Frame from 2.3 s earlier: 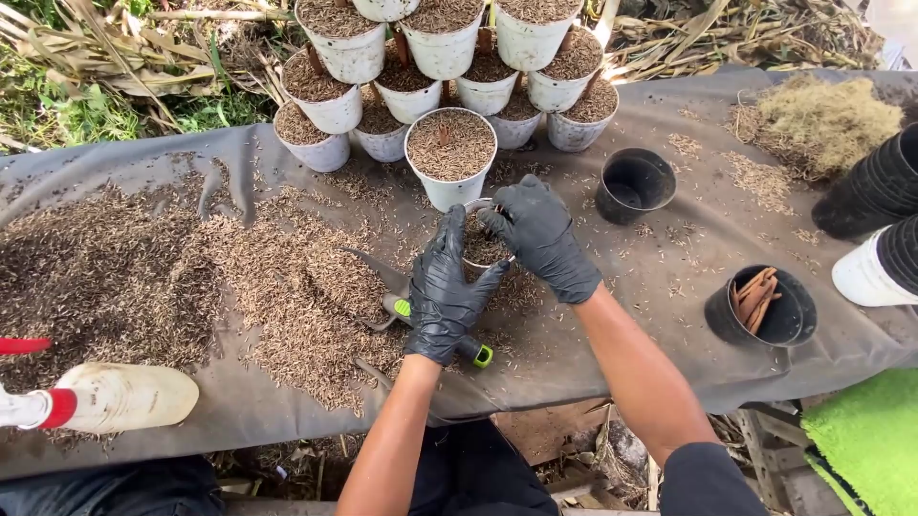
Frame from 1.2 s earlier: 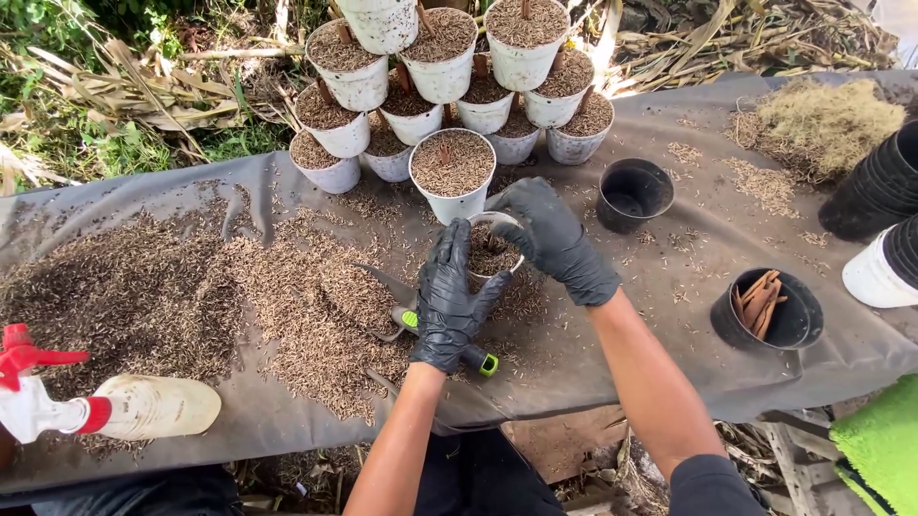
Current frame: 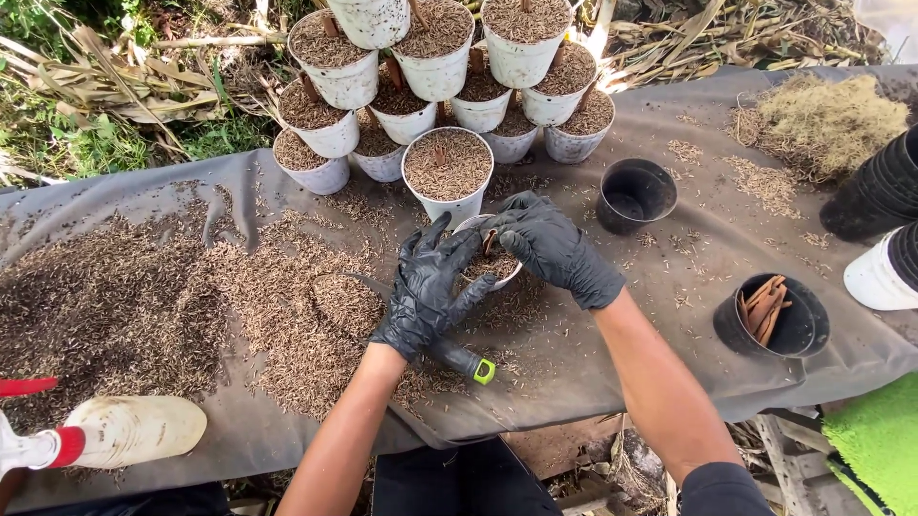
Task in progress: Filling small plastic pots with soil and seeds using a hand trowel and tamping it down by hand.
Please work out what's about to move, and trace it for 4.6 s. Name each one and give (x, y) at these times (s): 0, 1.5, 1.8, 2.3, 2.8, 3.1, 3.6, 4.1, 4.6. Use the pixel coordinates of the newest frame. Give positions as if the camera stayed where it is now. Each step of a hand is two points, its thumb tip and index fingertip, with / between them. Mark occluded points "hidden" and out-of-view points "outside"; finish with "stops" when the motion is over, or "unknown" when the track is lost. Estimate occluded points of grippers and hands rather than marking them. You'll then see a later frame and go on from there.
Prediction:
left hand: (470, 254)/(482, 223) (491, 298)/(478, 283) (489, 290)/(478, 269) (494, 286)/(496, 260) (487, 305)/(482, 261) (484, 308)/(485, 257) (485, 278)/(489, 238) (479, 252)/(500, 224) (505, 294)/(490, 227)
right hand: (491, 234)/(501, 251) (499, 243)/(505, 268) (495, 246)/(504, 264) (499, 240)/(507, 251) (491, 253)/(498, 264) (489, 256)/(500, 264) (487, 245)/(503, 252) stops

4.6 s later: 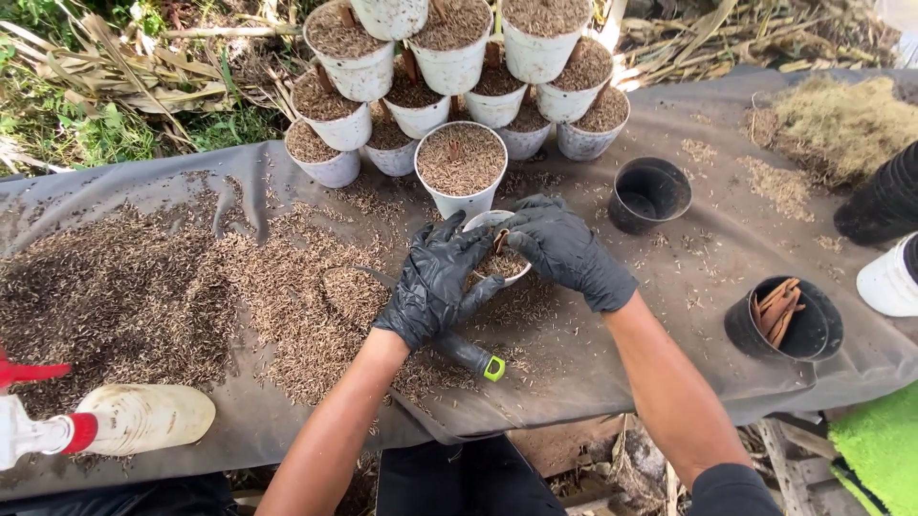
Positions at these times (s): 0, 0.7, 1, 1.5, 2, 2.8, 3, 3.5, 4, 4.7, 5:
left hand: (515, 291)/(501, 224) (504, 287)/(494, 239) (503, 284)/(496, 244) (512, 282)/(492, 245) (521, 298)/(507, 254) (508, 286)/(496, 271) (507, 287)/(492, 262) (505, 277)/(499, 253) (492, 262)/(498, 235) (507, 298)/(500, 240) (503, 295)/(502, 235)
right hand: (500, 237)/(515, 253) (512, 225)/(520, 239) (500, 238)/(518, 248) (512, 254)/(515, 252) (497, 289)/(500, 256) (508, 285)/(516, 272) (508, 277)/(514, 259) (498, 284)/(513, 270) (507, 288)/(524, 269) (510, 284)/(506, 244) (510, 284)/(505, 248)

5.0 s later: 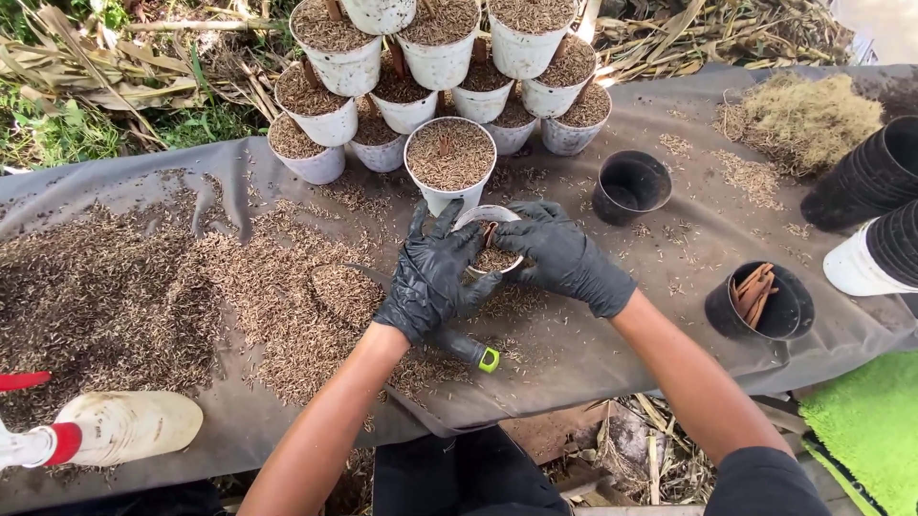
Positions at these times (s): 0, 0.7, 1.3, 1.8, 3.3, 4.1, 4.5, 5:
left hand: (497, 291)/(493, 231) (499, 262)/(487, 217) (499, 292)/(490, 240) (501, 294)/(496, 257) (517, 279)/(507, 260) (493, 274)/(484, 229) (503, 275)/(489, 232) (486, 283)/(475, 256)
right hand: (500, 279)/(494, 244) (498, 278)/(491, 238) (504, 276)/(505, 250) (506, 278)/(520, 255) (499, 277)/(505, 259) (508, 277)/(491, 239) (501, 278)/(495, 236) (500, 279)/(517, 260)

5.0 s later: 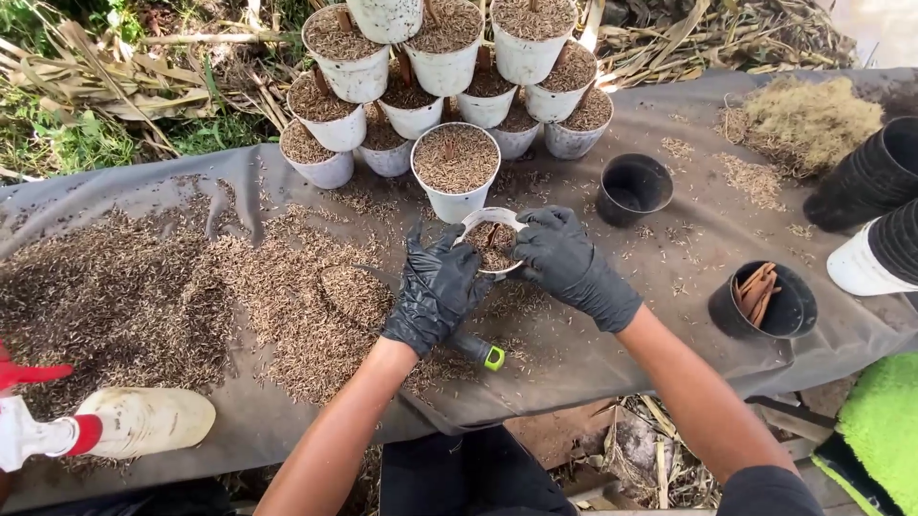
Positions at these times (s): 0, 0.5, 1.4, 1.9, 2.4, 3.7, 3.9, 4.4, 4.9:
hand trowel with gray and green handle: (423, 321) (423, 321) (567, 339) (602, 266) (598, 258) (521, 380) (468, 394) (415, 341) (538, 274)
left hand: (491, 283)/(481, 256) (413, 279)/(419, 264) (322, 346)/(319, 323) (421, 352)/(415, 322) (433, 359)/(430, 334) (363, 377)/(317, 326) (356, 362)/(336, 328) (354, 332)/(333, 291) (323, 346)/(319, 325)
right hand: (505, 279)/(521, 260) (475, 349)/(472, 303) (635, 364)/(615, 317) (664, 270)/(644, 237) (637, 253)/(646, 219) (597, 386)/(559, 353) (538, 411)/(525, 368) (467, 357)/(471, 340) (613, 300)/(608, 263)

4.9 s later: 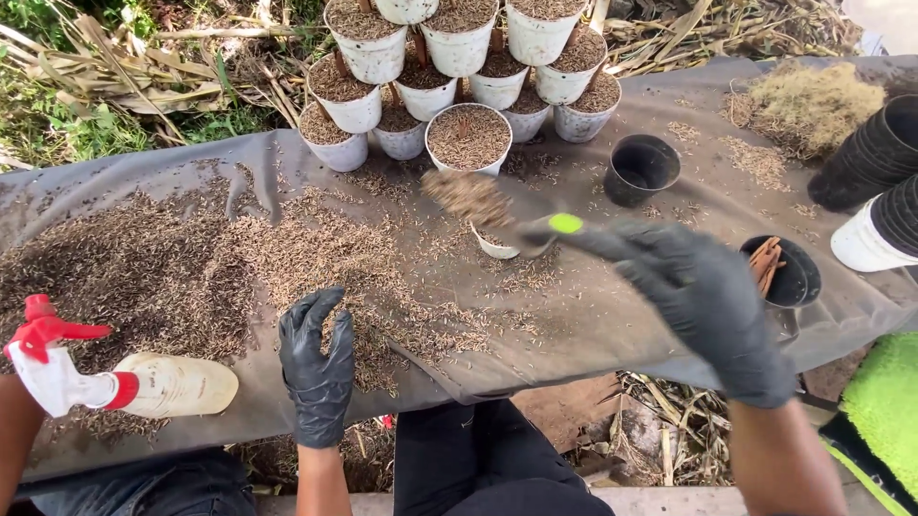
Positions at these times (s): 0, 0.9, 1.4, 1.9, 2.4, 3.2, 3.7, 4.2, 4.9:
small white plastic pot: (499, 238) (499, 238) (504, 218) stops
hand trowel with gray and green handle: (548, 222) (602, 207) (612, 221) (598, 230) (592, 216) (636, 289) (412, 294) (462, 297) (602, 213)
left hand: (341, 311)/(337, 291) (451, 310)/(437, 275) (513, 249)/(499, 193) (519, 264)/(518, 223) (508, 248)/(489, 192) (390, 268)/(361, 220) (357, 283)/(350, 244) (327, 297)/(316, 253) (422, 299)/(408, 254)
right hand: (617, 259)/(613, 226) (664, 232)/(669, 205) (676, 254)/(681, 224) (661, 263)/(663, 230) (650, 254)/(654, 221) (719, 324)/(711, 292) (450, 317)/(463, 303) (523, 319)/(516, 306) (663, 246)/(656, 212)

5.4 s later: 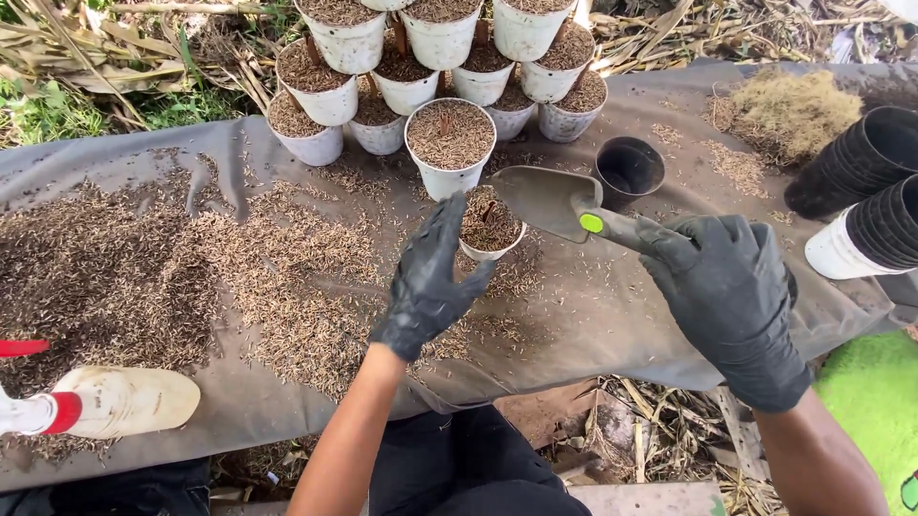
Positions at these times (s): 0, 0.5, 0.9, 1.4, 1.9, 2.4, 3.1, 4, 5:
small white plastic pot: (489, 224) (490, 223) (488, 224) (492, 226) (491, 225) (489, 249) (491, 264) stops
hand trowel with gray and green handle: (582, 218) (583, 243) (572, 234) (572, 223) (577, 237) (571, 244) (579, 245) stops
left hand: (496, 258)/(463, 191) (491, 248)/(473, 186) (505, 267)/(501, 223) (504, 242)/(482, 195) (498, 269)/(479, 196) (507, 290)/(465, 196) (502, 301)/(484, 230) (495, 313)/(490, 256) (376, 372)/(292, 311)
right hand: (641, 254)/(648, 231) (644, 283)/(649, 249) (633, 278)/(647, 257) (629, 265)/(639, 250) (614, 283)/(620, 271) (604, 294)/(614, 276) (518, 288)/(510, 243) (493, 306)/(488, 268) (484, 393)/(469, 363)

